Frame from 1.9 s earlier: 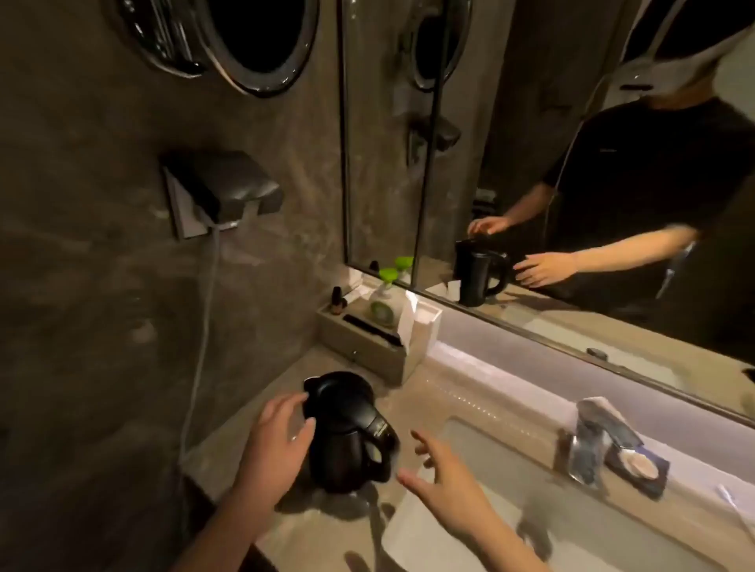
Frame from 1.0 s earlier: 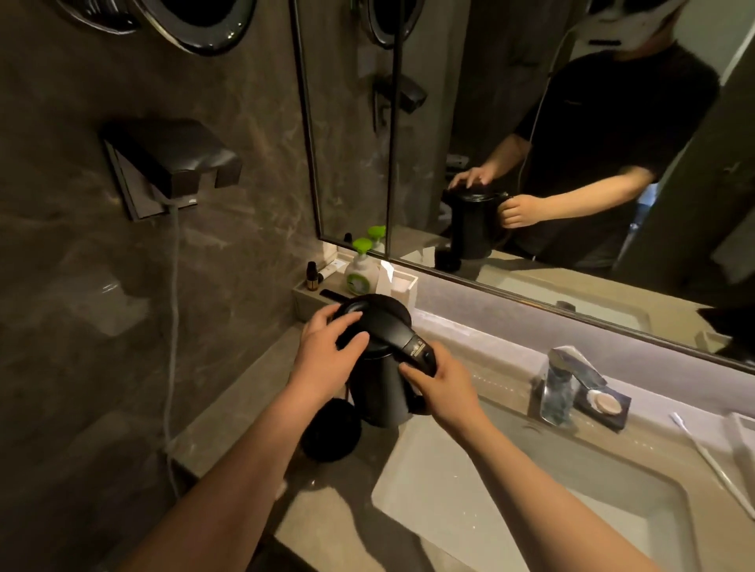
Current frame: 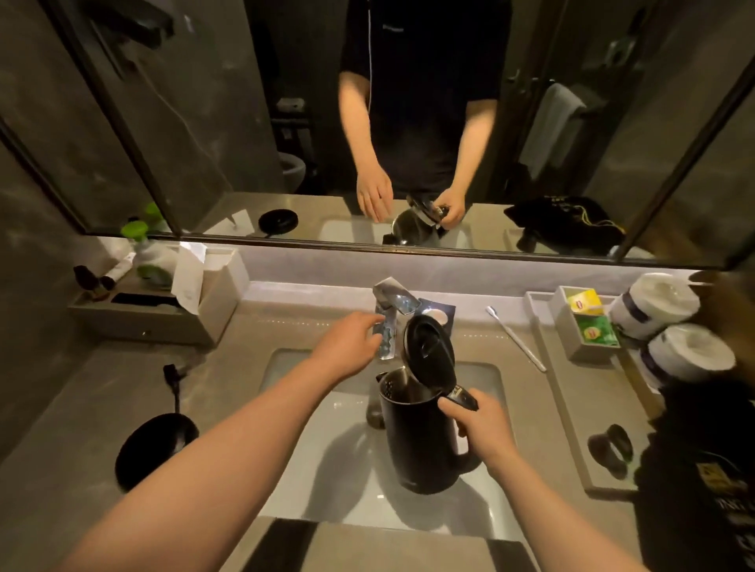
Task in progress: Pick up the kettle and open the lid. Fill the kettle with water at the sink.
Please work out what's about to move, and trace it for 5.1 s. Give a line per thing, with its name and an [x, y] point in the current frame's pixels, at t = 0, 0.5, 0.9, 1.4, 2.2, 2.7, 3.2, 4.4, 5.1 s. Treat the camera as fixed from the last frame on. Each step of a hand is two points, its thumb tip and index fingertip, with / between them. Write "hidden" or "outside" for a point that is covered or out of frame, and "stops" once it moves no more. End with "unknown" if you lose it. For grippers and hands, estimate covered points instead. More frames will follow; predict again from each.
black electric kettle: [420, 422] [399, 404] [396, 399] [396, 397] [391, 397] [388, 399] stops
left hand: [380, 334]/[384, 317] [398, 313]/[404, 299] [401, 305]/[402, 301] [384, 307]/[397, 292] [376, 311]/[396, 290] stops
right hand: [439, 403]/[449, 412] [424, 387]/[430, 397] [423, 382]/[428, 392] [422, 380]/[426, 386] [415, 379]/[420, 385] stops

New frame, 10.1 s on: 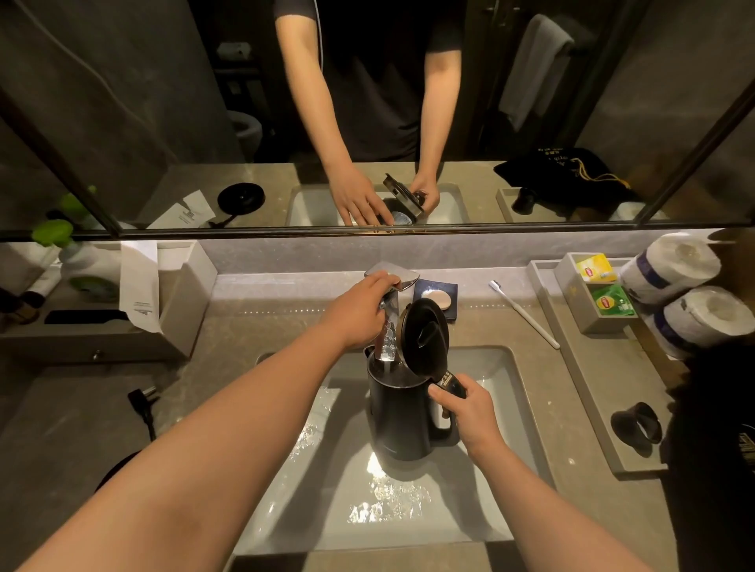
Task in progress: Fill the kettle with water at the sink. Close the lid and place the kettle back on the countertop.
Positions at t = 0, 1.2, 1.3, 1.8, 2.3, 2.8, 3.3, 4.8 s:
black electric kettle: [402, 403] [401, 405] [401, 405] [401, 405] [400, 407] [411, 416] [482, 440] [277, 475]
left hand: [382, 309]/[399, 280] [381, 309]/[399, 280] [380, 310]/[400, 280] [381, 304]/[398, 278] [375, 308]/[398, 277] [399, 296]/[406, 279] [488, 345]/[500, 315] [181, 447]/[205, 416]
right hand: [429, 388]/[437, 393] [427, 392]/[433, 391] [428, 393]/[434, 394] [429, 394]/[434, 392] [428, 397]/[435, 397] [440, 410]/[446, 408] [512, 431]/[513, 427] [327, 442]/[332, 424]

